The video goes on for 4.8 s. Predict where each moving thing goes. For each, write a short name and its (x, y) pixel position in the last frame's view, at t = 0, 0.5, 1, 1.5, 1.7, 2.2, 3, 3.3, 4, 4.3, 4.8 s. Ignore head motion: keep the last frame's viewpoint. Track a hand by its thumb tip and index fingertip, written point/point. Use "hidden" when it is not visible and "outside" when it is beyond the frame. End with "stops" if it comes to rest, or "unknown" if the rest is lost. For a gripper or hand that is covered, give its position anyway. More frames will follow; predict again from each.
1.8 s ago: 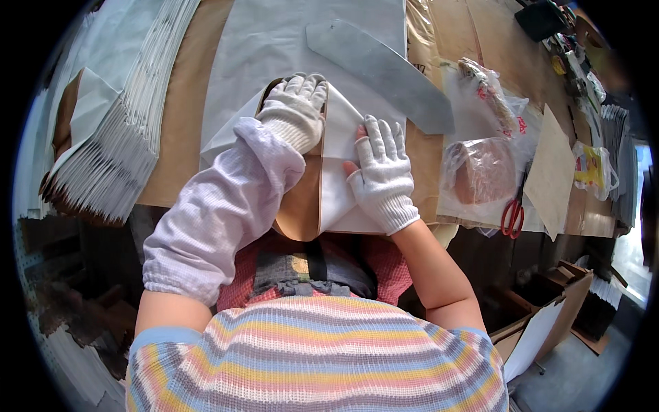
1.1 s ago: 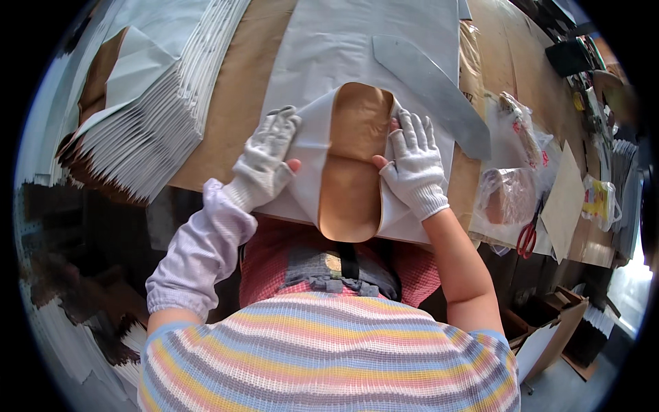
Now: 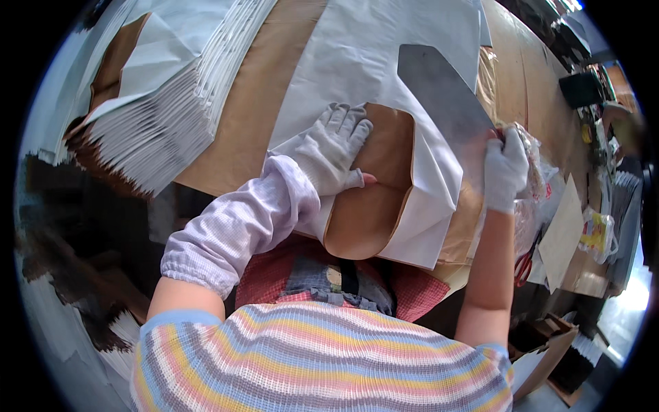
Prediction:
flat metal template plate: (451, 105) (357, 179) (435, 127) (435, 127) (435, 127) (435, 127) (360, 186) (348, 177) (347, 180) (374, 183) (382, 186)
left hand: (364, 179)/(365, 122) (277, 168)/(261, 131) (271, 159)/(275, 148) (272, 166)/(278, 154) (263, 168)/(260, 151) (318, 188)/(317, 137) (339, 169)/(338, 128) (299, 204)/(293, 160) (305, 209)/(306, 175) (296, 205)/(301, 172) (291, 203)/(307, 175)
right hand: (488, 137)/(493, 132) (426, 181)/(429, 179) (354, 213)/(339, 190) (315, 199)/(303, 170) (315, 198)/(304, 172) (410, 156)/(404, 142) (427, 178)/(423, 172) (410, 168)/(412, 164) (404, 166)/(405, 159) (363, 199)/(367, 166) (357, 205)/(363, 160)

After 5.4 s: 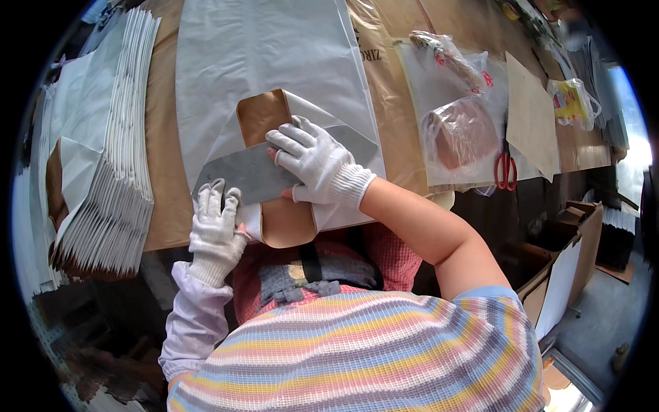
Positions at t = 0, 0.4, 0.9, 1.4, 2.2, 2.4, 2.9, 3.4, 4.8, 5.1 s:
flat metal template plate: (283, 165) (276, 165) (282, 140) (282, 164) (346, 64) stops
white paper sack with brown lining: (273, 93) (260, 89) (264, 71) (262, 79) (246, 81) (228, 61) (77, 135) (83, 131) stops
white paper sack with brown lining: hidden hidden hidden hidden hidden (221, 231) (221, 231) (221, 231) (260, 78) (256, 84)
left hand: (237, 226)/(233, 190) (240, 203)/(242, 197) (238, 162)/(218, 125) (278, 199)/(281, 150) (192, 188)/(192, 182) (146, 154)/(152, 143) (52, 230)/(53, 228) (123, 219)/(106, 191) (199, 162)/(198, 173) (195, 158)/(196, 170)
right hand: (289, 191)/(276, 154) (340, 184)/(332, 178) (325, 152)/(342, 110) (317, 188)/(300, 150) (361, 115)/(359, 85) (347, 145)/(342, 137) (103, 169)/(97, 163) (363, 153)/(383, 127) (373, 126)/(377, 124) (370, 124)/(376, 121)

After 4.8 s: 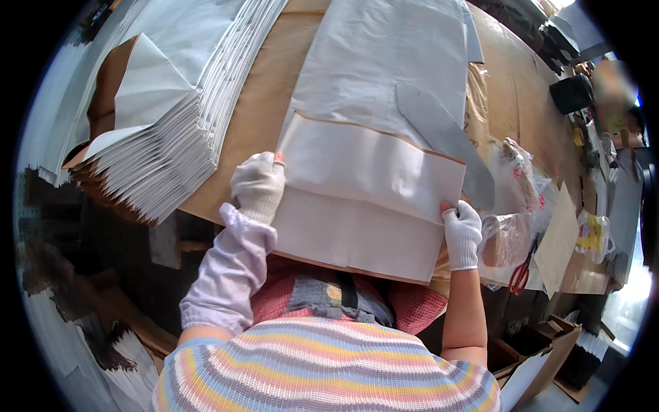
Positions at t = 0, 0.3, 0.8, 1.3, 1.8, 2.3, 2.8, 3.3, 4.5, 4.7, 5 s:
flat metal template plate: (451, 139) (451, 139) (451, 139) (451, 139) (451, 139) (451, 139) (451, 139) (451, 139) (451, 139) (451, 139) (441, 128)
white paper sack with brown lining: (379, 113) (374, 118) (377, 120) (377, 123) (389, 109) (390, 123) (384, 149) (380, 144) (376, 134) stops
left hand: (280, 155)/(270, 163) (276, 148)/(268, 158) (275, 149)/(263, 155) (294, 180)/(295, 131) (335, 158)/(333, 110) (342, 168)/(341, 137) (327, 245)/(327, 228) (394, 232)/(410, 206) (307, 205)/(309, 160) (304, 210)/(311, 165) (310, 224)/(323, 167)
right hand: (443, 202)/(445, 200) (442, 199)/(447, 199) (387, 189)/(398, 157) (408, 196)/(431, 160) (425, 225)/(443, 205) (366, 210)/(380, 194) (475, 246)/(445, 207) (431, 221)/(434, 190) (381, 198)/(403, 162) (382, 197)/(403, 161) (465, 165)/(484, 155)

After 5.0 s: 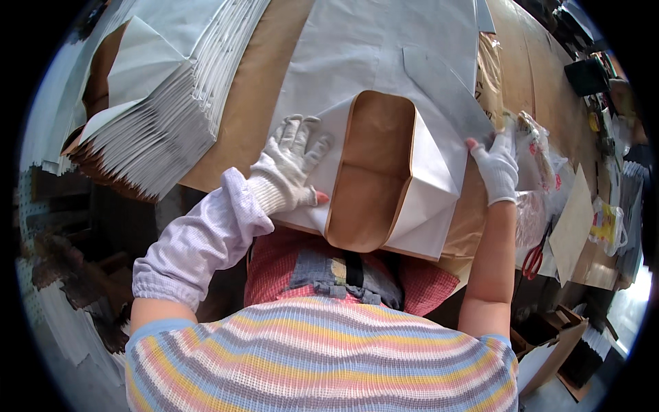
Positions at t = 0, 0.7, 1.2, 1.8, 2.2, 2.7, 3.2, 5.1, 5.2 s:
flat metal template plate: (453, 99) (363, 168) (351, 171) (369, 171) (369, 172) (367, 169) (369, 149) (452, 103) (452, 103)
white paper sack with brown lining: (383, 101) (387, 92) (381, 96) (387, 97) (382, 101) (387, 99) (384, 89) (145, 5) (136, 11)
left hand: (315, 196)/(328, 136) (293, 190)/(278, 150) (305, 200)/(308, 166) (292, 197)/(309, 166) (289, 197)/(308, 166) (297, 204)/(319, 169) (314, 168)/(312, 145) unknown
right hand: (479, 139)/(498, 129) (427, 164)/(424, 160) (417, 159)/(419, 156) (366, 201)/(380, 156) (368, 199)/(379, 154) (409, 182)/(403, 165) (404, 196)/(421, 180) (243, 25)/outside (218, 32)/(223, 7)

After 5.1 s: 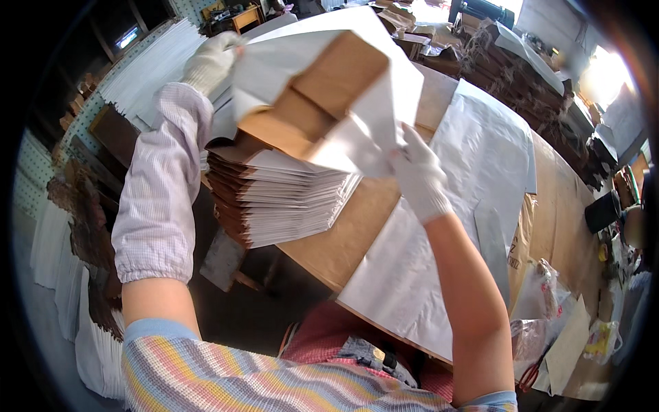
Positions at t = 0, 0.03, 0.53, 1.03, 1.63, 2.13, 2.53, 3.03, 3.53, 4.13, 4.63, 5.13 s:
white paper sack with brown lining: (329, 82) (317, 79) (337, 118) stops
white paper sack with brown lining: (458, 206) (458, 206) (458, 206) (458, 206) (466, 249) (459, 230) (457, 223) (456, 225) (458, 217) (467, 216) (467, 221) (467, 250)
left hand: (241, 58)/(245, 50) (227, 65)/(230, 60) (194, 123)/(190, 110) (383, 264)/(400, 238) (354, 239)/(383, 234) (361, 244)/(361, 246) (370, 236)/(359, 236) (366, 233)/(357, 233) (411, 282)/(436, 244) (419, 246)/(422, 207) (407, 282)/(427, 234) (394, 277)/(398, 272)
right hand: (396, 160)/(401, 135) (376, 153)/(380, 130) (420, 289)/(433, 273) (467, 312)/(487, 314) (468, 321)/(471, 322) (476, 316)/(477, 316) (479, 307)/(483, 308) (472, 298)/(481, 284) (411, 275)/(429, 247) (463, 313)/(486, 290) (430, 298)/(452, 277) (503, 344)/(490, 310)

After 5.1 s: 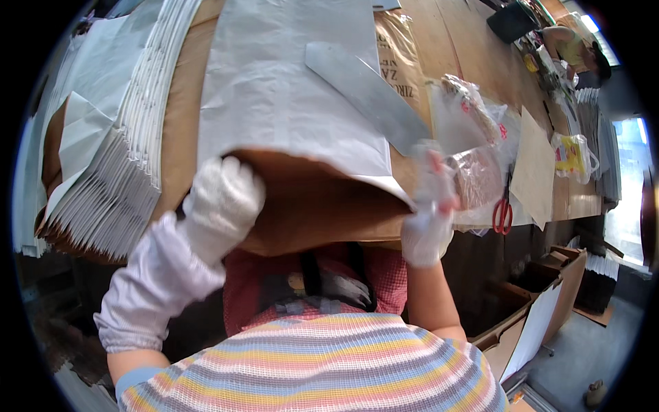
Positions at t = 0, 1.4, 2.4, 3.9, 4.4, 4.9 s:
flat metal template plate: (371, 95) (371, 95) (371, 95) (288, 180) (292, 179) (293, 178)
left hand: (247, 190)/(246, 183) (307, 166)/(296, 134) (261, 208)/(249, 160) (242, 223)/(239, 193) (234, 223)/(238, 192) (240, 229)/(248, 192)
right hand: (433, 204)/(392, 164) (348, 191)/(356, 154) (355, 134)/(365, 108) (314, 189)/(310, 158) (303, 207)/(300, 158) (326, 190)/(320, 170)

